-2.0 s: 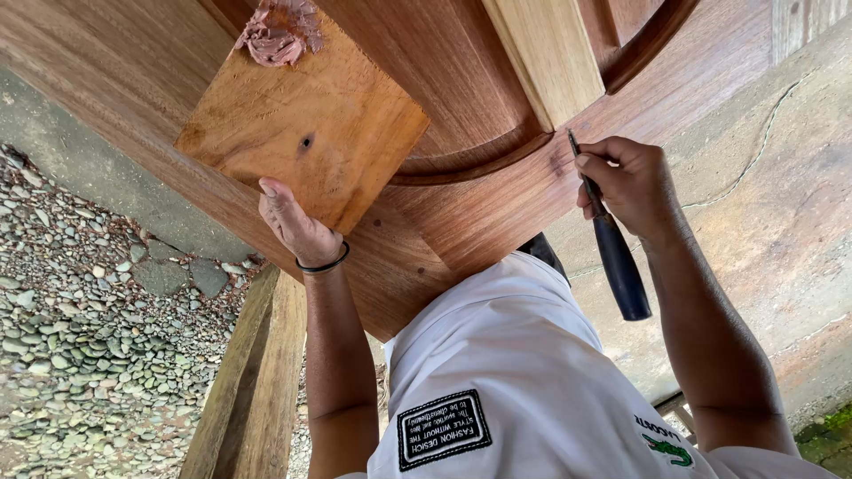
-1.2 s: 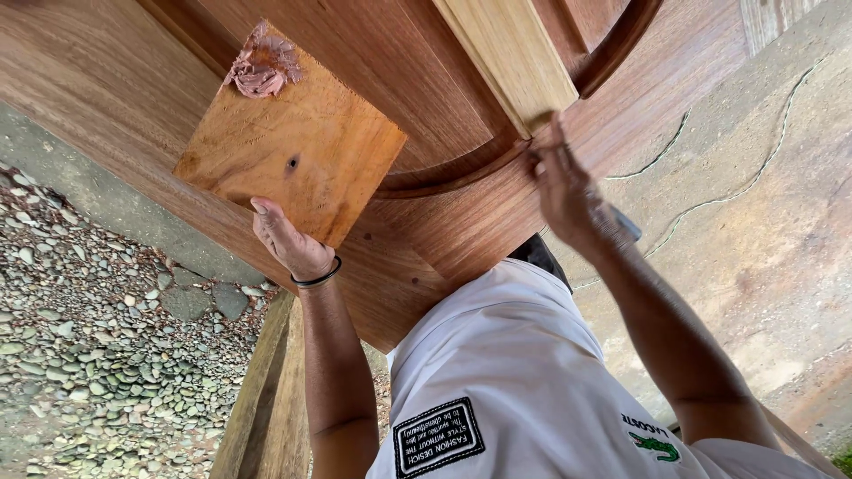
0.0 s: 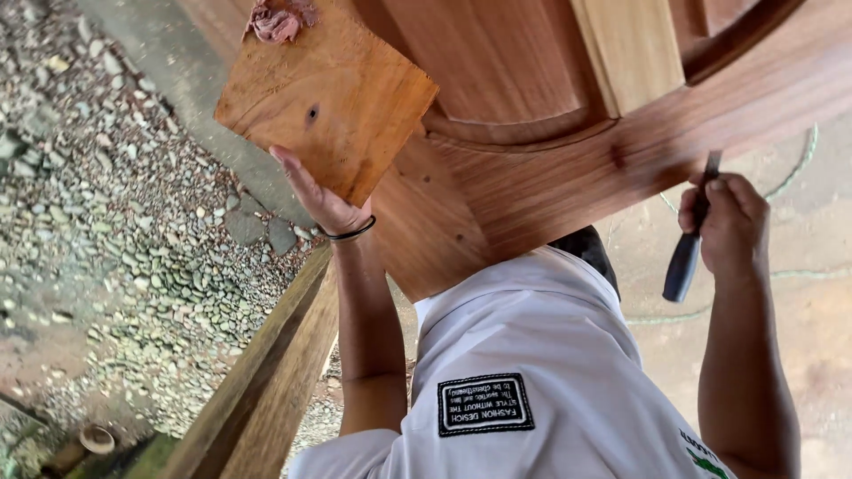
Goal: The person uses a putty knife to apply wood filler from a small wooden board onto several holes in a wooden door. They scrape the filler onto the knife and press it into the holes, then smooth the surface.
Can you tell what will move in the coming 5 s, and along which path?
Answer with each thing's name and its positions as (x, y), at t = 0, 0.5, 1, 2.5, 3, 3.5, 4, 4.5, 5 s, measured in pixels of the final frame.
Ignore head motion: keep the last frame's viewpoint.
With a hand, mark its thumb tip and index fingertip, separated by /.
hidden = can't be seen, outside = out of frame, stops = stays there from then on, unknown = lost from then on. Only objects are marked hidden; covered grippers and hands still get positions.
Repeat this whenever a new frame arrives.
small square wooden board with pink filler: (324, 97) (256, 156) (239, 203) (400, 250) (322, 276) (323, 326) (330, 318) stops
narrow putty knife with dark handle: (694, 229) (668, 247) (595, 233) (559, 178) (524, 80) (507, 65) (527, 92) (529, 97) (527, 78)
left hand: (290, 167)/(277, 147) (233, 239)/(212, 202) (257, 266)/(212, 242) (411, 292)/(415, 298) (348, 310)/(359, 337) (335, 350)/(321, 350) (343, 344)/(329, 346) (346, 340)/(331, 340) (346, 346)/(334, 337)
right hand: (712, 183)/(696, 185) (678, 199)/(667, 200) (570, 193)/(557, 189) (460, 180)/(442, 170) (461, 135)/(449, 140) (452, 119)/(444, 119) (452, 134)/(448, 129) (457, 132)/(446, 125) (450, 126)/(449, 121)

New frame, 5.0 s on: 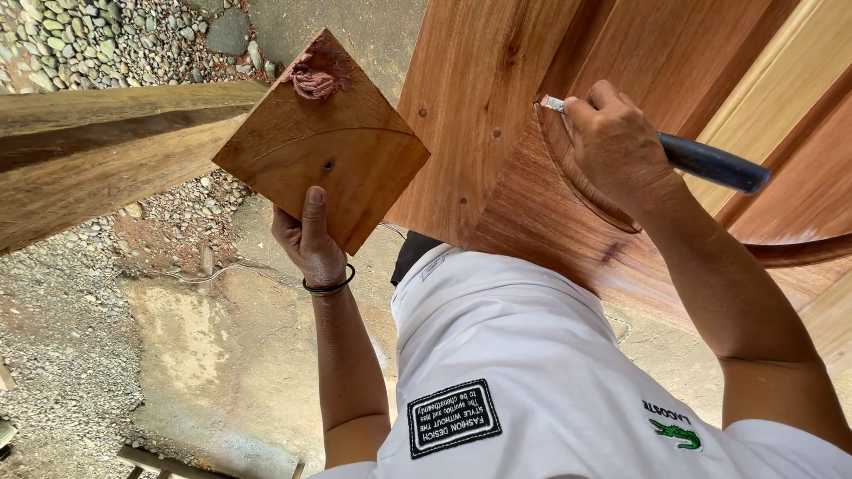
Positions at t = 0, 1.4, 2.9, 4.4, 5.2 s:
narrow putty knife with dark handle: (658, 145) (688, 87) (644, 158) (588, 183) (596, 177)
left hand: (316, 190)/(301, 170) (327, 181)/(309, 159) (316, 183)/(301, 160) (315, 173)/(298, 156) (315, 170)/(297, 153)
right hand: (569, 115)/(571, 111) (593, 111)/(579, 118) (564, 118)/(570, 122) (532, 160)/(540, 110) (544, 163)/(544, 103)

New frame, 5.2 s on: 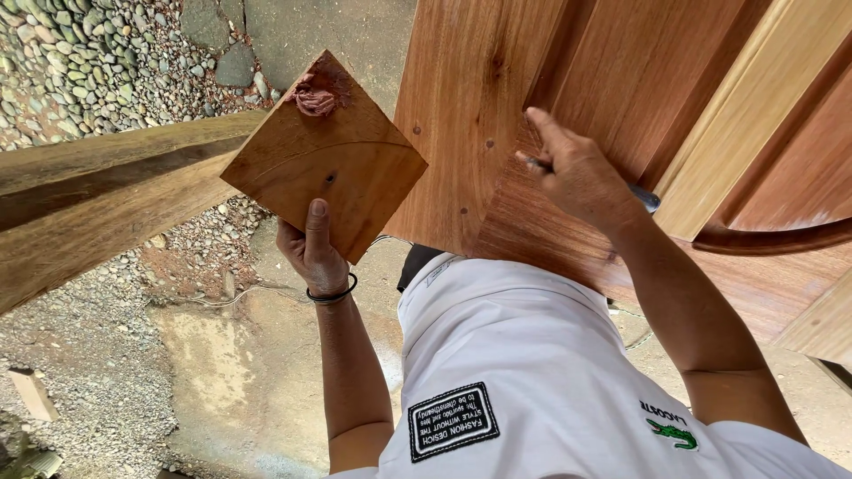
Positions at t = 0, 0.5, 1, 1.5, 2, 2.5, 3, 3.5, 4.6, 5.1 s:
small square wooden board with pink filler: (326, 164) (338, 149) (330, 145) (405, 101) (551, 117) (706, 191) (663, 162) (730, 151) (802, 158) (812, 159)
narrow putty knife with dark handle: (590, 180) (586, 166) (580, 159) (581, 292) (655, 364) outside outside outside outside outside
left hand: (316, 196)/(298, 181) (328, 192)/(317, 173) (317, 187)/(303, 158) (380, 131)/(366, 99) (512, 140)/(513, 124) (670, 224)/(674, 209) (636, 193)/(631, 165) (713, 188)/(702, 167) (793, 178)/(764, 195) (808, 170)/(775, 189)
right hand: (537, 169)/(532, 112) (542, 119)/(549, 129) (532, 107)/(537, 123) (547, 237)/(557, 242) (689, 334)/(684, 316) outside outside outside outside outside

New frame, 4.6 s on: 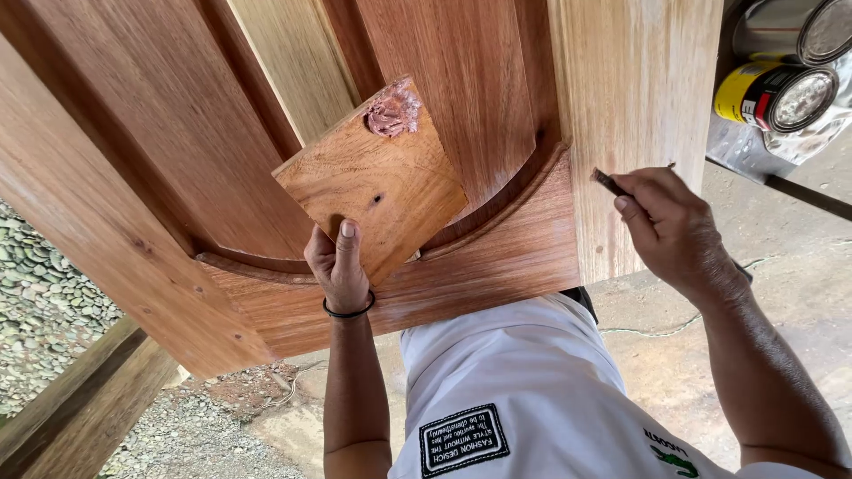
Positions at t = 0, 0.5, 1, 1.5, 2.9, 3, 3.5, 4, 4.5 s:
small square wooden board with pink filler: (373, 182) (390, 172) (412, 157) (475, 147) (518, 154) (518, 154) (492, 162) (691, 236) (762, 297)
narrow putty knife with dark handle: (672, 226) (642, 195) (676, 244) (735, 273) (823, 277) (817, 281) (774, 280) outside outside
left hand: (347, 224)/(352, 242) (359, 207)/(362, 228) (374, 186)/(365, 219) (439, 169)/(440, 182) (690, 193)/(671, 199) (671, 182)/(652, 184) (586, 157)/(463, 108) (714, 311)/(698, 181) (727, 318)/(788, 270)
right hand: (622, 198)/(612, 175) (616, 166)/(607, 158) (678, 198)/(670, 192) (750, 231)/(743, 225) (827, 235)/(818, 236) (822, 238)/(808, 244) (776, 238)/(751, 240) outside outside

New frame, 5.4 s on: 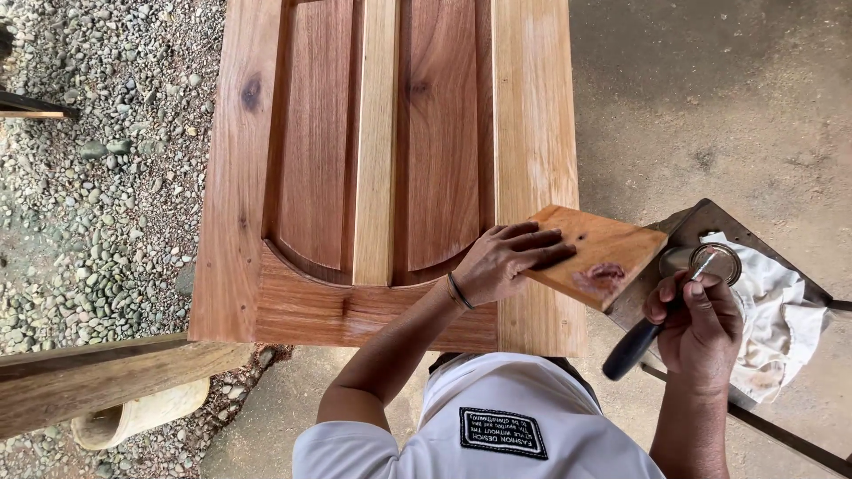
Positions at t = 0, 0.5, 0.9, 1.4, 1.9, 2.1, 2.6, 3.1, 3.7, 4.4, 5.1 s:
small square wooden board with pink filler: (587, 255) (608, 287) (608, 268) (587, 251) (540, 207) (534, 194) (522, 198) (323, 279) (75, 392) (15, 272) outside
narrow putty knife with dark handle: (659, 319) (643, 318) (646, 294) (662, 274) (648, 292) (613, 303) (598, 315) (612, 355) (321, 357) (260, 274) (190, 258)
left hand: (545, 265)/(572, 247) (557, 290)/(582, 279) (550, 255)/(548, 223) (536, 219)/(560, 213) (479, 193)/(491, 163) (466, 169)/(493, 157) (453, 176)/(478, 160) (265, 311)/(271, 279) outside outside outside
right hand: (689, 286)/(692, 286) (691, 270)/(672, 262) (702, 265)/(693, 278) (693, 258)/(697, 256) (670, 262)/(673, 264) (607, 269)/(604, 268) (602, 285)/(587, 282) (634, 300)/(616, 301) (319, 309)/(312, 314) (269, 234)/(262, 235) (212, 228)/(209, 224)

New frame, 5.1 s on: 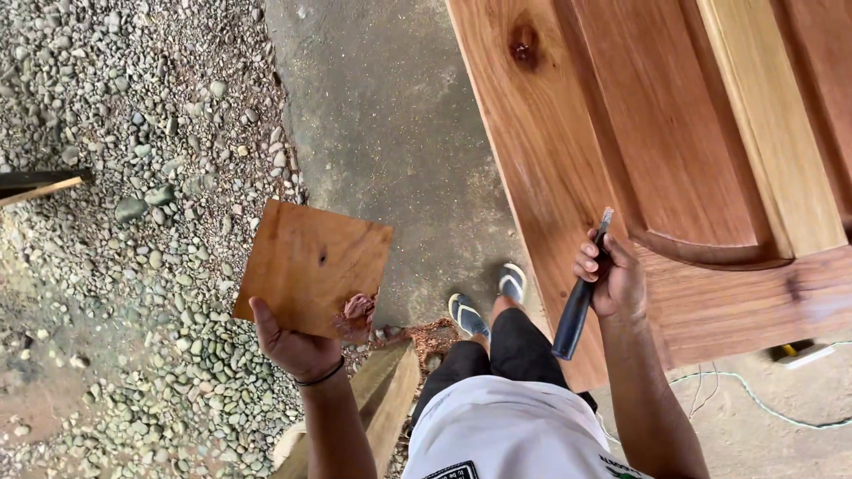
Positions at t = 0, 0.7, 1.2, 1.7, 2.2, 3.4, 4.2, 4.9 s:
small square wooden board with pink filler: (314, 270) outside outside outside outside outside outside outside
narrow putty knife with dark handle: (584, 283) (515, 130) outside outside outside outside outside outside
left hand: (251, 295)/(254, 265) outside outside outside outside outside outside outside
right hand: (605, 235)/(591, 232) (544, 79)/(530, 74) outside outside outside outside outside outside

